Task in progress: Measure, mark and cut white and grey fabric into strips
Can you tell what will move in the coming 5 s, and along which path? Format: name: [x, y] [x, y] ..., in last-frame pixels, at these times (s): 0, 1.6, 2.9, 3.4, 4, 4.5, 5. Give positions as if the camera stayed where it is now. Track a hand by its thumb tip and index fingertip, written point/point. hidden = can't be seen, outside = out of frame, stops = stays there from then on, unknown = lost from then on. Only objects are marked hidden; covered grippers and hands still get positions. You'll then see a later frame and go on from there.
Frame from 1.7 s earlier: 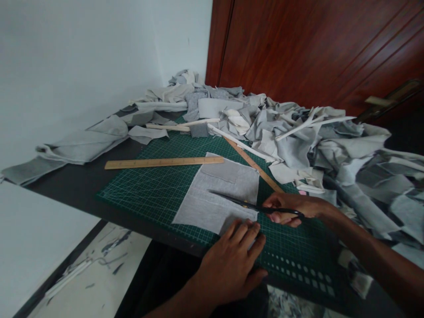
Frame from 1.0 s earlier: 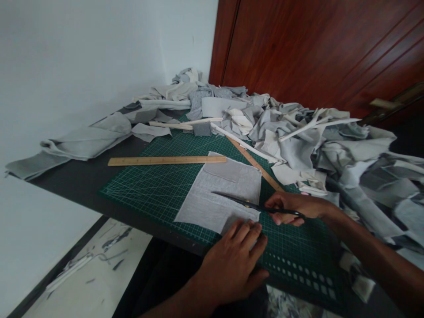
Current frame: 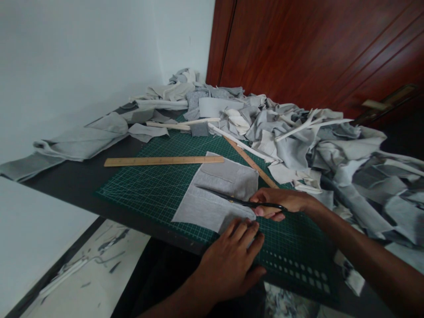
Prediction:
black tailor's scissors: [244, 203] [232, 199] [295, 170] [297, 174] [299, 179] stops
larger grey fabric piece: [224, 182] [222, 182] [228, 179] [228, 179] [228, 178] [242, 196] [260, 214]
smaller grey fabric strip: [208, 213] [208, 213] [217, 217] [217, 220] [213, 223] [188, 199] [169, 131]
left hand: [269, 272]/[263, 237] [268, 272]/[262, 236] [224, 228]/[238, 215] [206, 209]/[214, 195] [196, 206]/[200, 193] [172, 168]/[171, 170] [169, 140]/[144, 113]
right hand: [254, 215]/[265, 212] [235, 214]/[251, 208] [302, 185]/[305, 181] unknown

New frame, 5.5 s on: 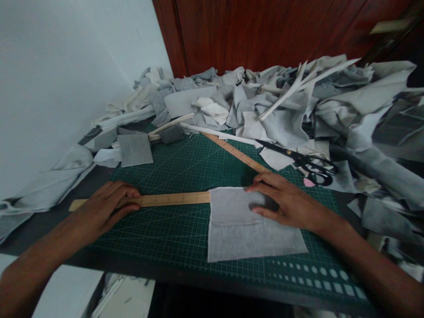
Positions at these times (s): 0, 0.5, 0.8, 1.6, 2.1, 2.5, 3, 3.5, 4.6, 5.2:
light wooden ruler: [147, 201] [164, 197] [240, 191] [228, 198] [225, 210] [226, 208] [225, 208] [224, 208] [221, 210] [227, 209]
larger grey fabric piece: [250, 223] [240, 220] [240, 229] stops
pink tailor's chalk: [309, 182] [309, 182] [309, 182] [309, 182] [309, 182] [307, 181] [309, 181] [288, 179] [247, 211] [236, 218]
left hand: [139, 206]/[135, 202] [166, 204]/[166, 179] [218, 204]/[231, 189] [220, 196]/[235, 185] [229, 212]/[241, 205] [229, 211]/[241, 202] [230, 211]/[242, 202] [230, 212]/[245, 204] [228, 211]/[242, 207] [211, 209]/[218, 216]
right hand: [253, 209]/[246, 192] [242, 198]/[240, 186] [269, 182]/[264, 174] [280, 207]/[266, 190] [268, 210]/[263, 208] [307, 182]/[304, 175] [310, 181]/[307, 181] [290, 182]/[287, 182] [247, 216]/[245, 215] [236, 222]/[233, 220]

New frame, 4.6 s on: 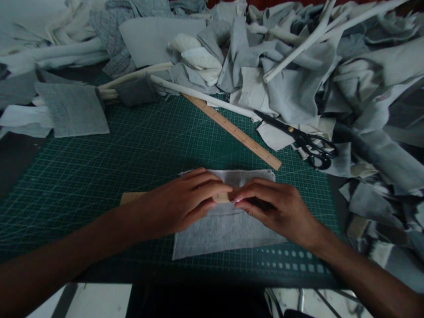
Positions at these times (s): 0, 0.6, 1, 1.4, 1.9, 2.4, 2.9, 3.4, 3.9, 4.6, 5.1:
pink tailor's chalk: [238, 202] [220, 212] [179, 215] [174, 215] [180, 212] [198, 210] [203, 209] [203, 209] [214, 208] [195, 211] [189, 211]
left hand: [214, 200]/[231, 195] [192, 198]/[201, 206] [193, 195]/[202, 198] [190, 193]/[211, 180] [188, 190]/[205, 185] [192, 194]/[199, 201] [193, 201]/[199, 212] [195, 213]/[192, 220] [193, 209]/[193, 221] [192, 199]/[190, 214] [192, 193]/[188, 203]
right hand: [237, 207]/[234, 205] [223, 215]/[219, 211] [189, 214]/[188, 215] [185, 215]/[183, 216] [187, 211]/[184, 213] [204, 210]/[199, 213] [210, 210]/[203, 212] [210, 208]/[203, 209] [221, 206]/[215, 207] [198, 211]/[195, 213] [194, 211]/[192, 211]

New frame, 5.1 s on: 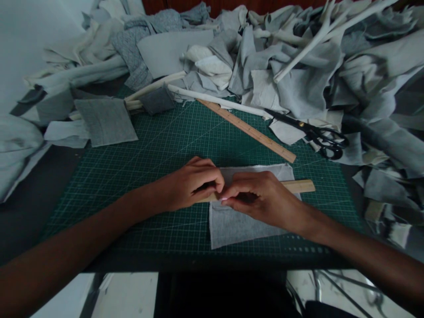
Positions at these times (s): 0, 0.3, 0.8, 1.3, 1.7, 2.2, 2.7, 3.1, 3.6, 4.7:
pink tailor's chalk: [224, 200] [227, 202] [226, 201] [223, 200] [226, 201] [234, 201] [246, 200] [257, 198] [266, 197] [278, 188]
left hand: [219, 187]/[216, 195] [220, 190]/[223, 195] [221, 200]/[224, 199] [222, 199]/[222, 198] [219, 197]/[220, 196] [218, 200]/[224, 210] [218, 199]/[222, 210] [218, 199]/[221, 210] [216, 198]/[222, 208] [254, 192]/[263, 183]
right hand: [224, 202]/[221, 202] [227, 205]/[225, 206] [226, 203]/[224, 204] [223, 205]/[222, 204] [227, 203]/[226, 206] [237, 202]/[233, 205] [247, 201]/[245, 204] [259, 201]/[257, 202] [268, 199]/[265, 202] [279, 192]/[275, 192]

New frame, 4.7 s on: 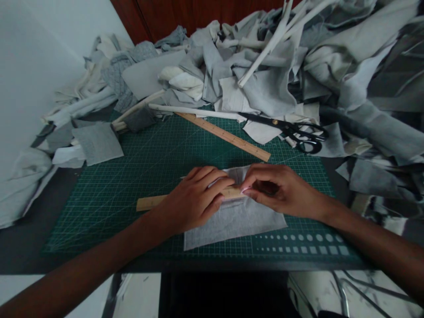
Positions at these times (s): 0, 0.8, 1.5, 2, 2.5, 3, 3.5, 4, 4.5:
pink tailor's chalk: [244, 191] [234, 202] [235, 202] [244, 198] [248, 197] [256, 196] [269, 193] [279, 192] [252, 197]
left hand: [225, 196]/[235, 187] [229, 205]/[229, 196] [229, 205]/[230, 197] [227, 204]/[235, 191] [227, 204]/[242, 191] stops
right hand: [245, 194]/[243, 195] [237, 205]/[231, 205] [240, 206]/[233, 205] [248, 202]/[245, 205] [254, 199]/[248, 201] [260, 199]/[258, 201] [275, 197]/[275, 200] [282, 197]/[281, 199] [256, 199]/[252, 200]

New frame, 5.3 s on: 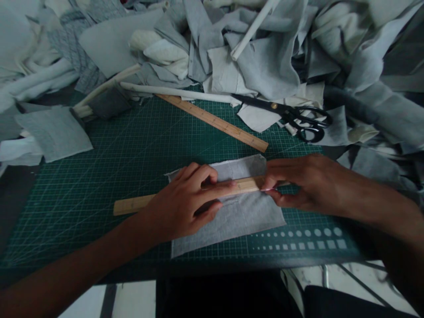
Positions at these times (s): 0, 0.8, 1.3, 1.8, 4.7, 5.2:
pink tailor's chalk: [266, 189] [260, 193] [249, 193] [276, 187] [264, 155] [297, 107]
left hand: [218, 201]/[236, 187] [217, 201]/[236, 187] [218, 201]/[238, 186] [217, 200]/[235, 185] [203, 230]/[204, 217] [214, 191]/[221, 179]
right hand: [272, 195]/[270, 195] [264, 198]/[261, 201] [254, 197]/[252, 200] [279, 193]/[278, 192] [260, 160]/[265, 159] [293, 111]/[294, 106]

